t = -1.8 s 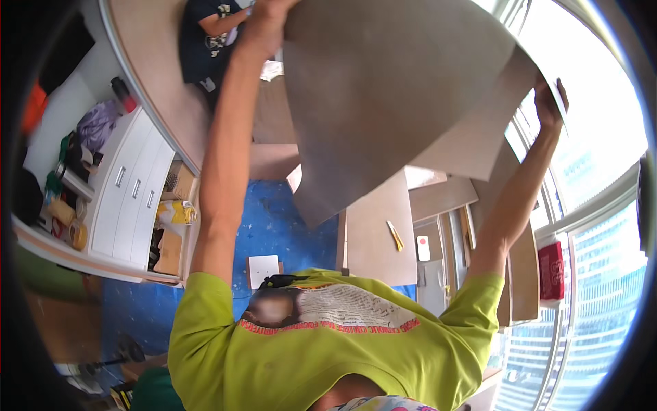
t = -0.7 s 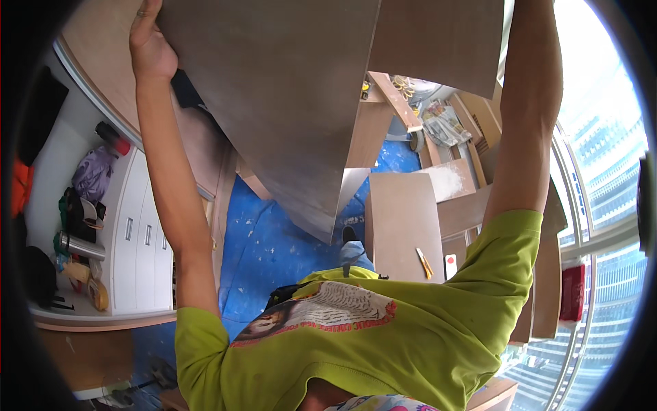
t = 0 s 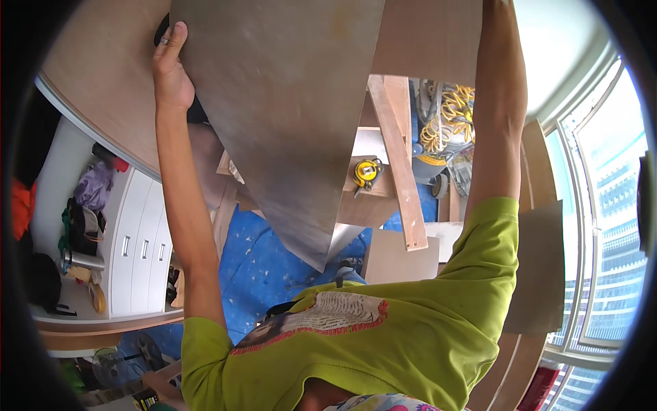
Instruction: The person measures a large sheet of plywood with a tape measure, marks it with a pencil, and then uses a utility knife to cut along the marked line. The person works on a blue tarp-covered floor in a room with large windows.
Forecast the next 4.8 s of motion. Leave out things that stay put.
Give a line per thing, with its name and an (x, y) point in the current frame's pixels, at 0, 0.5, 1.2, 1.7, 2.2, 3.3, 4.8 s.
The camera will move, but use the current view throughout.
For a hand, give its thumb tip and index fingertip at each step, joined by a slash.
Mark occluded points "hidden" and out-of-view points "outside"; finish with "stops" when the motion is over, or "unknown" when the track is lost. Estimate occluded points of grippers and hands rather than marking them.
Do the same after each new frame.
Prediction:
large L-shaped brown laminate sheet: (298, 82) (331, 96) (343, 126) (324, 102) (331, 78) (338, 114) (317, 152)
left hand: (179, 27)/(190, 20) (247, 98)/(253, 94) (274, 154)/(280, 149) (263, 138)/(268, 132) (263, 92)/(274, 93) (303, 66)/(292, 67) (289, 140)/(285, 133)
right hand: outside (476, 22)/(461, 17) (494, 104)/(486, 98) (474, 18)/(464, 16) (470, 9)/(458, 3) (438, 53)/(433, 53) (337, 92)/(344, 83)

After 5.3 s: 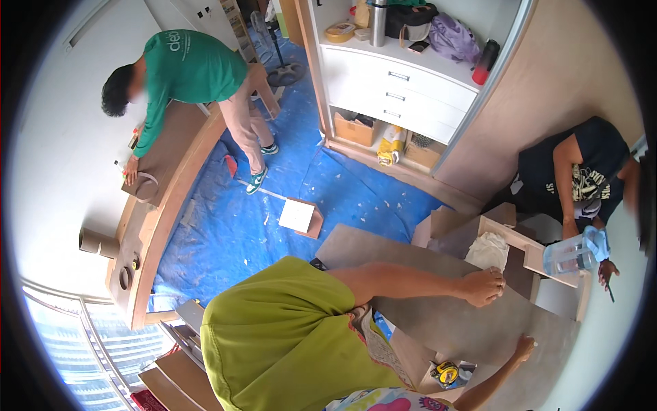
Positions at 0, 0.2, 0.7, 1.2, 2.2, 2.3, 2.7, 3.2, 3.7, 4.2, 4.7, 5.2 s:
large L-shaped brown laminate sheet: (457, 313) (460, 310) (473, 326) (488, 327) (450, 307) (450, 303) (420, 301) stops
small scrap of masking tape: hidden hidden hidden (549, 382) outside (296, 409) (245, 331) (270, 319) (257, 303) (241, 292) hidden hidden
left hand: (493, 300)/(497, 297) (495, 301)/(499, 297) (496, 300)/(500, 298) (489, 292)/(496, 289) (498, 288)/(502, 289) (499, 288)/(503, 290) (444, 281)/(449, 287) (326, 212)/(330, 214) (313, 214)/(315, 215) (324, 242)/(327, 245) (302, 226)/(306, 227) (306, 255)/(309, 256)
right hand: (525, 335)/(525, 341) (525, 337)/(525, 343) (545, 358)/(545, 365) (541, 391)/(543, 392) outside outside/(292, 410) (248, 340)/(249, 338) (270, 319)/(275, 323) (255, 304)/(254, 301) (242, 297)/(240, 292) (227, 290)/(231, 292) (237, 287)/(241, 289)

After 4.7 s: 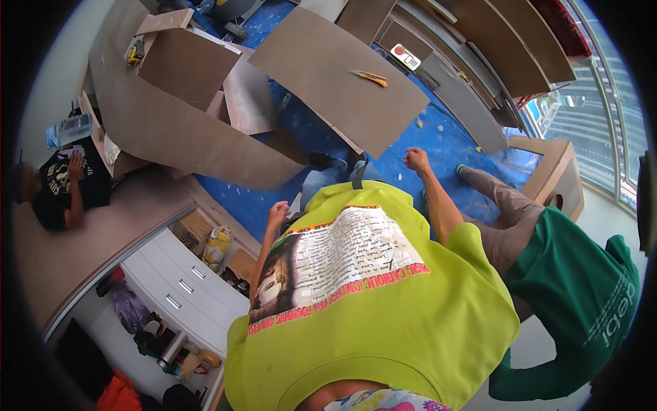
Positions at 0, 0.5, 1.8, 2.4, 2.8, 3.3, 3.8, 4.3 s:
yellow and black tape measure: (134, 51) (134, 51) (134, 57) (248, 88) (351, 108) (339, 125) (348, 149) (376, 169)
left hand: (286, 204)/(287, 200) (279, 174)/(280, 171) (139, 53)/(135, 49) (227, 84)/(245, 76) (341, 109)/(349, 109) (335, 120)/(334, 120) (280, 88)/(279, 88) (262, 76)/(256, 82)
right hand: (407, 154)/(405, 150) (395, 154)/(393, 151) (392, 172)/(393, 171) (285, 101)/(290, 77) (345, 114)/(347, 90) (334, 133)/(336, 100) (339, 155)/(347, 143) (368, 171)/(374, 166)

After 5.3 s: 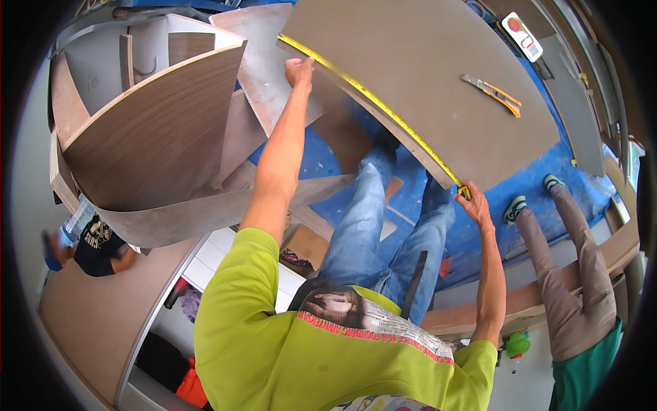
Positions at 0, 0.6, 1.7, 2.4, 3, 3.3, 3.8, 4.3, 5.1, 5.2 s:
rectangular brown laminate sheet: (421, 77) (421, 77) (421, 77) (421, 77) (421, 77) (436, 80) (418, 76) (418, 93) (410, 89) (410, 89)
yellow and black tape measure: (465, 192) (459, 189) (469, 192) (468, 192) (468, 191) (475, 190) (526, 169) (533, 178) (519, 160) (520, 158)
left hand: (311, 59)/(300, 61) (305, 54)/(293, 58) (301, 55)/(290, 58) (302, 54)/(289, 57) (298, 55)/(289, 58) (299, 58)/(288, 59) (303, 77)/(299, 77) (314, 116)/(310, 117) (304, 86)/(295, 85) (304, 87)/(296, 86)
right hand: (455, 197)/(462, 183) (450, 192)/(460, 178) (458, 196)/(469, 182) (459, 195)/(469, 182) (459, 195)/(469, 182) (465, 193)/(476, 180) (524, 159)/(527, 156) (532, 168)/(535, 164) (509, 162)/(517, 150) (510, 161)/(518, 150)

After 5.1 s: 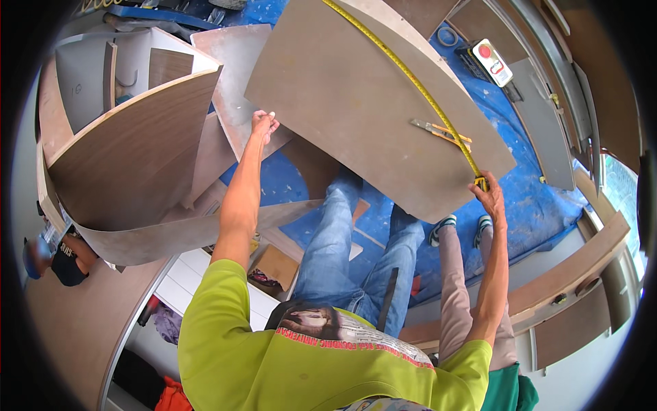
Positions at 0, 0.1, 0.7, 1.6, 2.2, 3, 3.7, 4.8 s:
yellow and black tape measure: (480, 184) (482, 182) (496, 167) (497, 164) (498, 161) (494, 156) (491, 150) (493, 157)
left hand: (273, 112)/(265, 111) (273, 113)/(265, 111) (428, 80)/(432, 71) (469, 115)/(473, 108) (466, 112)/(472, 107) (466, 112)/(465, 110) (466, 108)/(465, 102) (465, 108)/(464, 103)
right hand: (470, 186)/(479, 174) (472, 185)/(480, 173) (485, 168)/(495, 156) (486, 164)/(505, 150) (487, 160)/(503, 156) (482, 156)/(502, 149) (478, 148)/(501, 145) (484, 157)/(503, 150)

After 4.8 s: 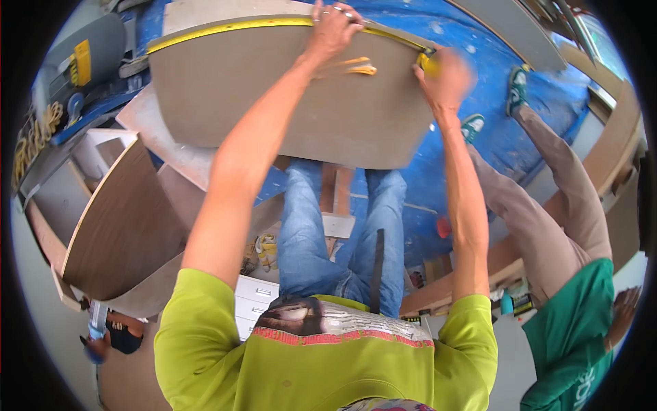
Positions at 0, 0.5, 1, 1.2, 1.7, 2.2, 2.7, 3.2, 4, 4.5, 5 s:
yellow and black tape measure: (429, 63) (431, 64) (427, 58) (427, 58) (427, 58) hidden hidden hidden hidden (415, 58) (389, 91)
yellow pencil: hidden hidden hidden hidden (452, 86) (427, 68) (421, 58) (423, 57) (422, 59) (424, 53) (391, 89)
left hand: (363, 26)/(361, 22) (363, 26)/(360, 22) (355, 24)/(351, 19) (337, 21)/(334, 17) (348, 22)/(346, 19) (360, 26)/(358, 22) (363, 26)/(361, 22) (364, 26)/(362, 23) (364, 26)/(362, 23) (349, 19)/(347, 14) (325, 66)/(326, 61)

